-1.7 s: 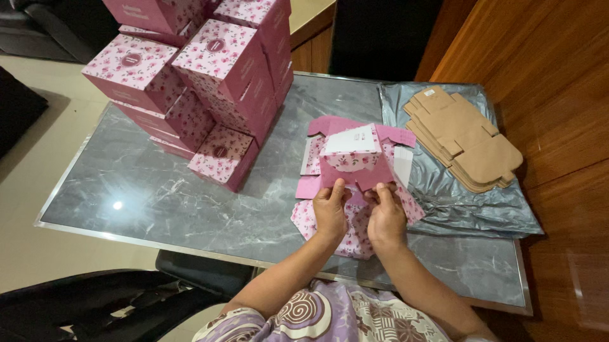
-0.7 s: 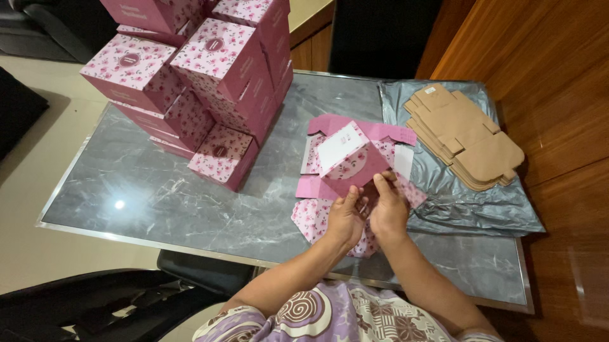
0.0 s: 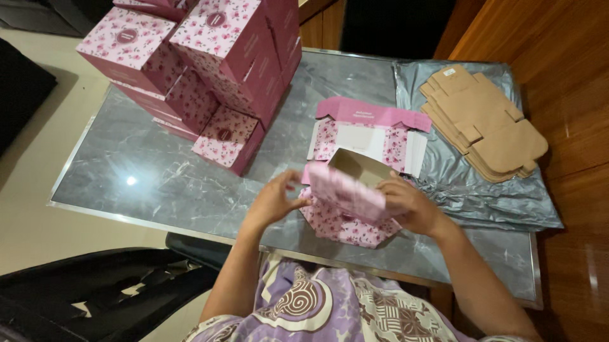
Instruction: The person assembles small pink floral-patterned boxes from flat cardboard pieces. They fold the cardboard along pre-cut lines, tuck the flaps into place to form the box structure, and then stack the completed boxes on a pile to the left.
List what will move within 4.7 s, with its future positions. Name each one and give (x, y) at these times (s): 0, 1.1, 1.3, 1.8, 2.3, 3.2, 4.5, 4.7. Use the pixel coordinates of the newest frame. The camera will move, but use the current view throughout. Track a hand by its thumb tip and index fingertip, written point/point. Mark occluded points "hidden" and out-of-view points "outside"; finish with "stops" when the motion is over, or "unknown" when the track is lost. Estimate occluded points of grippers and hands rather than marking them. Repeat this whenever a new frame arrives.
pink floral cardboard box: (348, 186) (355, 193) (355, 195) (353, 196) (356, 196) (354, 195) (368, 191) (368, 191)
left hand: (309, 205)/(303, 175) (325, 193)/(308, 161) (323, 194)/(311, 170) (321, 197)/(326, 178) (322, 194)/(324, 173) (324, 189)/(325, 179) (338, 190)/(333, 171) (337, 193)/(333, 178)
right hand: (389, 216)/(377, 201) (385, 207)/(403, 184) (384, 206)/(399, 183) (385, 199)/(394, 175) (389, 198)/(408, 175) (384, 199)/(397, 175) (400, 195)/(413, 175) (400, 192)/(412, 171)

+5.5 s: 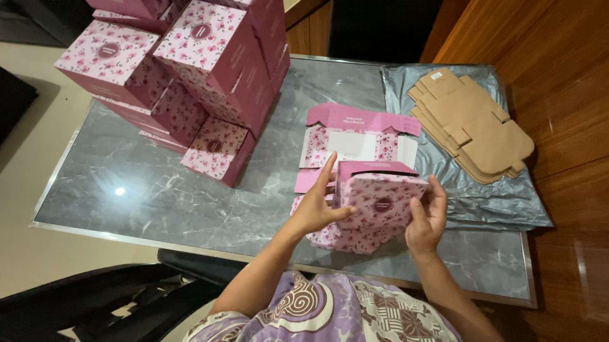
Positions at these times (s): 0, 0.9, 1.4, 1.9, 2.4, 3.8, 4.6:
pink floral cardboard box: (380, 197) (350, 178) (354, 186) (332, 190) (238, 166) (208, 137) (213, 135)
left hand: (354, 213)/(332, 154) (326, 209)/(312, 166) (330, 196)/(320, 156) (303, 172)/(303, 157) (226, 187)/(198, 167) (181, 157)/(170, 159) (325, 242)/(330, 195)
right hand: (414, 199)/(431, 177) (386, 214)/(417, 198) (386, 186)/(388, 157) (355, 202)/(368, 165) (321, 185)/(320, 162) (368, 195)/(363, 183) (355, 262)/(340, 215)

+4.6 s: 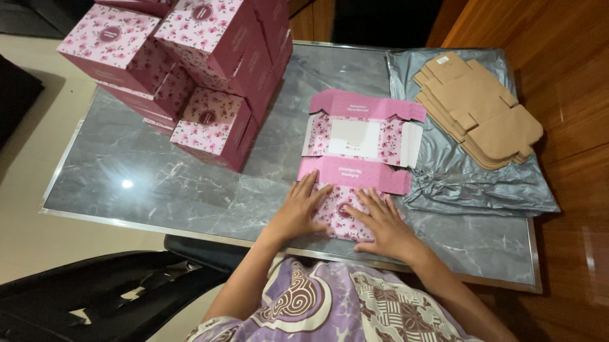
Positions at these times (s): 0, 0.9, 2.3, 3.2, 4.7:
pink floral cardboard box: (355, 163) (358, 158) (345, 133) (348, 134) (347, 129)
left hand: (328, 232)/(333, 185) (328, 213)/(346, 202) (343, 207)/(335, 198) (346, 209)/(332, 199) (338, 190)/(342, 171)
right hand: (357, 253)/(343, 206) (359, 235)/(356, 205) (400, 195)/(398, 181) (362, 205)/(373, 204) (371, 182)/(371, 173)

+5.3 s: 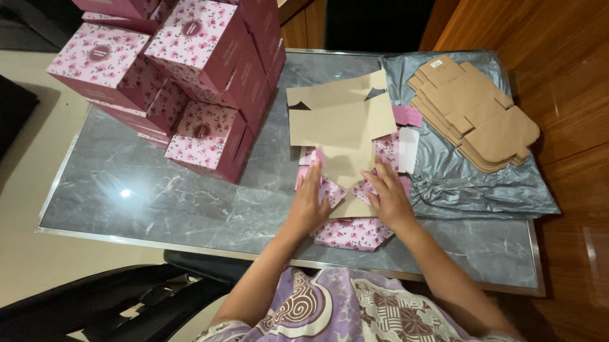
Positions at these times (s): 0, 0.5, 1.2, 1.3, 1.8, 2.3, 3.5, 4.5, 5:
pink floral cardboard box: (343, 143) (343, 140) (349, 168) (355, 170) (352, 171) (356, 171) (355, 175) (346, 171) (350, 168)
left hand: (326, 199)/(315, 164) (341, 181)/(341, 149) (361, 208)/(363, 179) (351, 204)/(355, 177) (342, 199)/(307, 163) (343, 164)/(343, 137) (351, 146)/(334, 106) (308, 148)/(289, 118) (298, 156)/(304, 155)
right hand: (366, 194)/(365, 172) (364, 163)/(361, 154) (371, 191)/(370, 182) (372, 194)/(377, 183) (366, 192)/(387, 162) (364, 163)/(367, 144) (366, 146)/(360, 126) (348, 193)/(342, 158) (351, 182)/(355, 147)

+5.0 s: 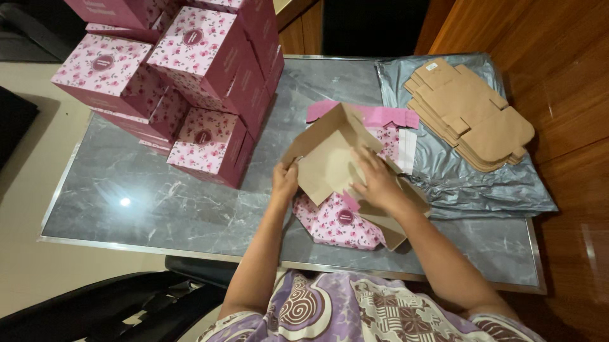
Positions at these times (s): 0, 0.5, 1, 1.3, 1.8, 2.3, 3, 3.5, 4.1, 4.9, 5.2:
pink floral cardboard box: (350, 171) (360, 168) (364, 168) (341, 161) (350, 160) (338, 159) (366, 161) (366, 152) (352, 138) (351, 129) (356, 129)
left hand: (298, 160)/(305, 159) (309, 180)/(306, 162) (318, 183)/(319, 171) (295, 185)/(293, 175) (317, 195)/(307, 175) (296, 194)/(292, 184) (317, 201)/(319, 192) (335, 210)/(344, 204) (364, 190)/(362, 189) (377, 153)/(370, 152) (361, 157)/(360, 155)
right hand: (352, 185)/(354, 150) (364, 195)/(372, 178) (372, 189)/(371, 179) (409, 185)/(428, 162) (375, 189)/(387, 157) (409, 181)/(409, 168) (362, 197)/(356, 186) (356, 189)/(350, 172) (352, 207)/(367, 182) (365, 196)/(364, 183) (363, 193)/(364, 186)

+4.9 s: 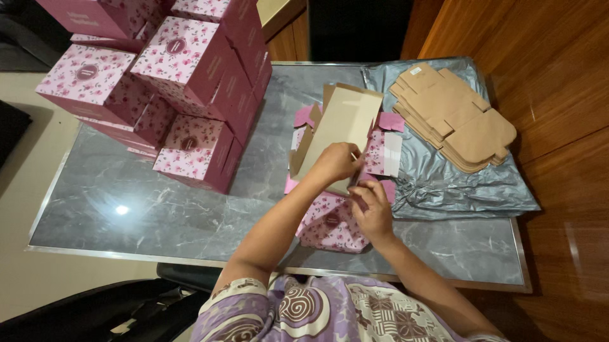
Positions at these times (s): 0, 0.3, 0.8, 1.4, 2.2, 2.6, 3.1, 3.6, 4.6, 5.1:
pink floral cardboard box: (339, 136) (344, 136) (349, 137) (349, 137) (351, 147) (347, 147) (344, 145) (364, 147) (348, 184) (350, 185)
left hand: (364, 159)/(358, 158) (350, 163)/(349, 160) (351, 165)/(351, 160) (356, 176)/(354, 175) (329, 180)/(329, 169) (337, 183)/(340, 152) (341, 188)/(346, 155) (339, 183)/(331, 152) (329, 181)/(340, 190) (329, 192)/(333, 202)
right hand: (353, 202)/(352, 188) (352, 199)/(352, 192) (349, 203)/(349, 197) (346, 202)/(348, 189) (365, 175)/(366, 168) (357, 178)/(355, 174) (358, 186)/(349, 180) (348, 187)/(348, 176) (359, 189)/(363, 173) (367, 178)/(353, 174)

